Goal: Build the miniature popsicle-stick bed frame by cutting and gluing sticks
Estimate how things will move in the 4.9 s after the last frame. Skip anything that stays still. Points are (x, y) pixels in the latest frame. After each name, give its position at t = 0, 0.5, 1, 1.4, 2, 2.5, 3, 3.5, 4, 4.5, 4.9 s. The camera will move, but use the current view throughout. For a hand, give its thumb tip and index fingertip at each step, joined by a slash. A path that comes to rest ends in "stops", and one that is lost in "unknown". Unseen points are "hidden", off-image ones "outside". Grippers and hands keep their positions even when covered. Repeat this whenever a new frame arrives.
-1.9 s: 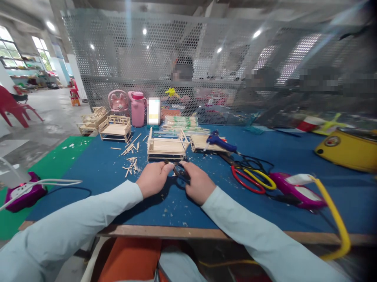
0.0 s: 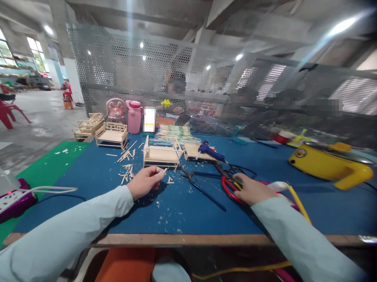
red and yellow scissors: (230, 183) (212, 196) (184, 189) (184, 189) (190, 181) (183, 176) (184, 183) (184, 185) (217, 206) (232, 190) (236, 193)
short wooden stick piece: (164, 170) (164, 169) (164, 166) (166, 168) (172, 177) (168, 170) (166, 167) (167, 169) (167, 174) (167, 175) (159, 164)
left hand: (170, 174)/(161, 178) (170, 171)/(163, 175) (168, 167)/(162, 175) (169, 170)/(167, 176) (173, 179)/(172, 181) (171, 171)/(172, 178) (169, 169)/(167, 174) (168, 173)/(167, 180) (168, 175)/(164, 184) (165, 177)/(163, 172) (158, 166)/(155, 163)
right hand: (236, 189)/(231, 178) (205, 209)/(196, 183) (178, 192)/(175, 189) (175, 189)/(174, 189) (175, 178)/(179, 173) (167, 169)/(171, 166) (171, 187)/(171, 175) (175, 189)/(170, 181) (211, 207)/(212, 194) (230, 185)/(228, 178) (158, 164)/(159, 167)

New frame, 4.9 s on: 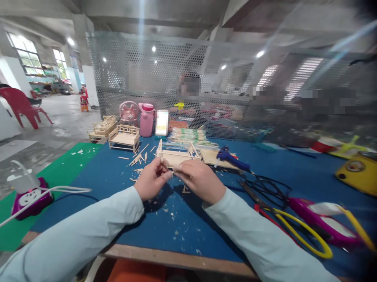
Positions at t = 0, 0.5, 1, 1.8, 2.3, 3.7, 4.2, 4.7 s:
short wooden stick piece: (173, 172) (170, 164) (166, 163) (164, 164) (168, 165) stops
left hand: (173, 174)/(169, 171) (152, 169)/(156, 163) (158, 170)/(158, 165) (160, 170)/(159, 168) (163, 173)/(166, 170) (161, 165)/(160, 166) stops
right hand: (173, 172)/(173, 175) (171, 165)/(170, 166) (167, 165)/(167, 166) (167, 164)/(167, 165) (173, 167)/(168, 161) (175, 168)/(170, 164) stops

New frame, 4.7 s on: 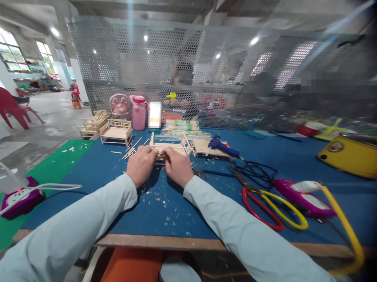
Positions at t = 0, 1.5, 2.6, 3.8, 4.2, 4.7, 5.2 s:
dark-handled cutting pliers: (209, 172) (209, 172) (201, 150) (189, 173) (189, 173) (188, 175) (186, 182)
short wooden stick piece: (161, 154) (162, 153) (174, 160) (171, 161) (171, 162) (172, 166) (175, 172)
left hand: (155, 155)/(154, 158) (153, 155)/(154, 157) (176, 163)/(177, 168) (173, 160)/(171, 171) (174, 161)/(171, 172) (176, 168)/(175, 179) (173, 170)/(162, 188)
right hand: (168, 160)/(162, 156) (173, 157)/(166, 152) (213, 164)/(223, 179) (201, 192)/(183, 166) (201, 192)/(184, 167) (202, 192)/(185, 169) (194, 187)/(186, 175)

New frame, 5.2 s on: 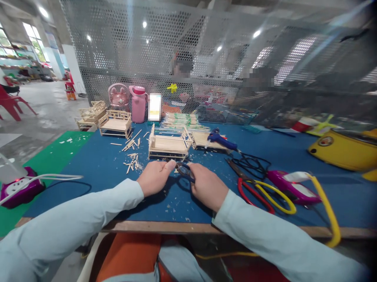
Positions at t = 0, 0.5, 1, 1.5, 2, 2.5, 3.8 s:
dark-handled cutting pliers: (186, 172) (207, 167) (209, 163) (210, 158) stops
short wooden stick piece: (176, 163) (172, 163) (170, 164) (162, 156) (162, 157) (160, 148) (156, 146)
left hand: (173, 161)/(163, 178) (174, 166)/(170, 179) (173, 169)/(167, 180) (158, 159)/(154, 162) (156, 158)/(155, 161) (149, 150)/(144, 143) (150, 149)/(154, 152)
right hand: (193, 177)/(186, 166) (205, 171)/(217, 163) (172, 165)/(169, 166) (165, 155)/(164, 158) (162, 159)/(163, 161) (162, 147)/(160, 149) (158, 147)/(155, 147)

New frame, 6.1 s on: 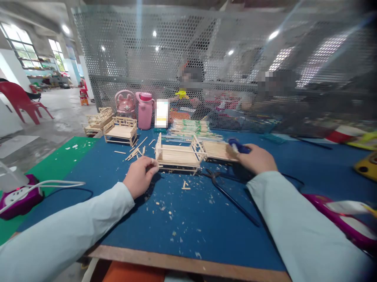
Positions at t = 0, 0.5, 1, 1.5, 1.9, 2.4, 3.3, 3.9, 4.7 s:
blue hot glue gun: (239, 147) (222, 152) (196, 165) (195, 164) (195, 164) (196, 163) (214, 156) (227, 151) (227, 151)
short wooden stick piece: (160, 166) (165, 173) (166, 174) (166, 175) (166, 175) (165, 175) (167, 176) (168, 171) (168, 161)
left hand: (156, 167)/(158, 169) (161, 174)/(163, 176) (163, 175)/(164, 177) (162, 175)/(164, 177) (162, 175)/(164, 178) (163, 175)/(164, 178) (164, 177)/(165, 179) (163, 173)/(159, 169) (161, 165)/(160, 164)
right hand: (232, 149)/(240, 149) (212, 161)/(213, 169) (195, 166)/(193, 176) stops

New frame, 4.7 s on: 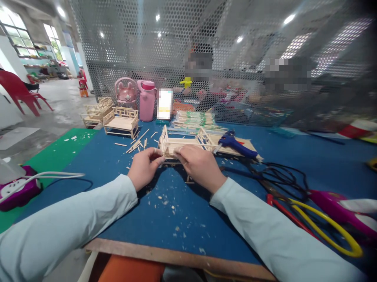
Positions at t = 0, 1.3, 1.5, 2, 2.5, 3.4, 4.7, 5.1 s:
left hand: (163, 158)/(163, 157) (164, 158)/(163, 157) (164, 158)/(163, 157) (163, 159)/(162, 157) (164, 159)/(162, 158) (162, 158)/(161, 157) (140, 157)/(140, 160) (137, 153)/(140, 156)
right hand: (176, 154)/(175, 156) (174, 154)/(173, 150) (174, 155)/(172, 150) (175, 154)/(171, 150) (177, 151)/(173, 148) (177, 152)/(174, 148) (179, 152)/(175, 148) (185, 152)/(180, 147)

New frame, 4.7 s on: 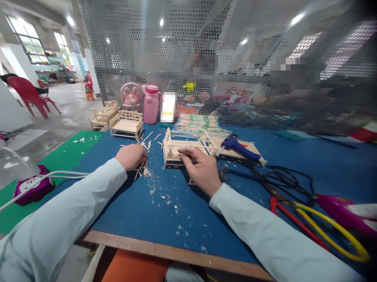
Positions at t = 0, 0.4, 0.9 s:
left hand: (144, 159)/(144, 162) (142, 155)/(144, 158) (150, 154)/(152, 150)
right hand: (182, 154)/(178, 151) (188, 154)/(183, 150) (193, 156)/(189, 156)

